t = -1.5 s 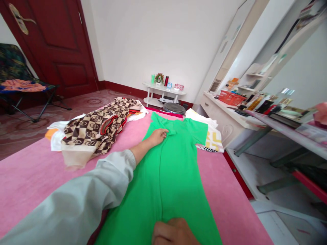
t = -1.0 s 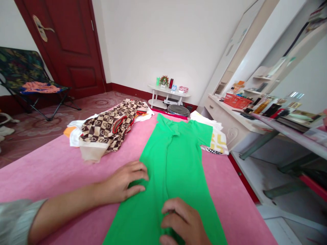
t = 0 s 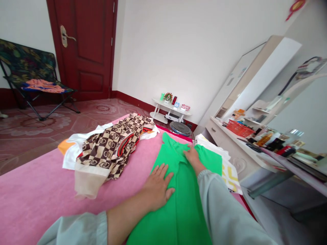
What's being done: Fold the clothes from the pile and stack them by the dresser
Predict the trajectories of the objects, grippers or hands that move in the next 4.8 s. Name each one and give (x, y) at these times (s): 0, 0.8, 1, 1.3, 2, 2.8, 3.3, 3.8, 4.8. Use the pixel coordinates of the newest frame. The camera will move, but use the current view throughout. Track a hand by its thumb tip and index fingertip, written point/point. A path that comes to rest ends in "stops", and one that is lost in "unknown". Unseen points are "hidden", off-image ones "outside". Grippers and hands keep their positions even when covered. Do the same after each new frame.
green short-sleeved shirt: (178, 185) (177, 186) (180, 191) (181, 191) (177, 207) (174, 227) (168, 227) (168, 207) (172, 188)
left hand: (176, 190)/(174, 174) (175, 189)/(173, 173) (176, 190)/(174, 174) (175, 190)/(173, 174) (172, 187)/(172, 171) (179, 166)/(176, 156) (181, 151)/(183, 149) (171, 155)/(171, 152) (171, 158)/(173, 157)
right hand: (185, 151)/(186, 147) (166, 149)/(169, 144) (176, 153)/(176, 148) (212, 160)/(224, 157) (194, 166)/(193, 153) outside unknown

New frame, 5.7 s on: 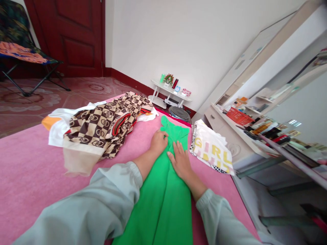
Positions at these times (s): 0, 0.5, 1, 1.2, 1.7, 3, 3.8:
green short-sleeved shirt: (166, 178) (161, 200) (161, 200) (163, 204) (165, 220) (165, 171) (161, 164)
left hand: (166, 137)/(168, 136) (157, 152)/(163, 143) outside outside outside (174, 161)/(177, 150) (163, 127)/(161, 121)
right hand: (168, 151)/(173, 142) (170, 181)/(173, 162) outside outside unknown

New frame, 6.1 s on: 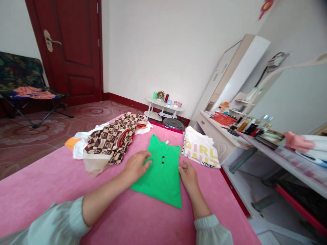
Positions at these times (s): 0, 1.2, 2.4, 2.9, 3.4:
green short-sleeved shirt: (161, 171) (171, 174) (204, 143) (203, 148) (202, 146)
left hand: (152, 162)/(153, 160) (166, 176)/(170, 181) (142, 147)/(141, 143) stops

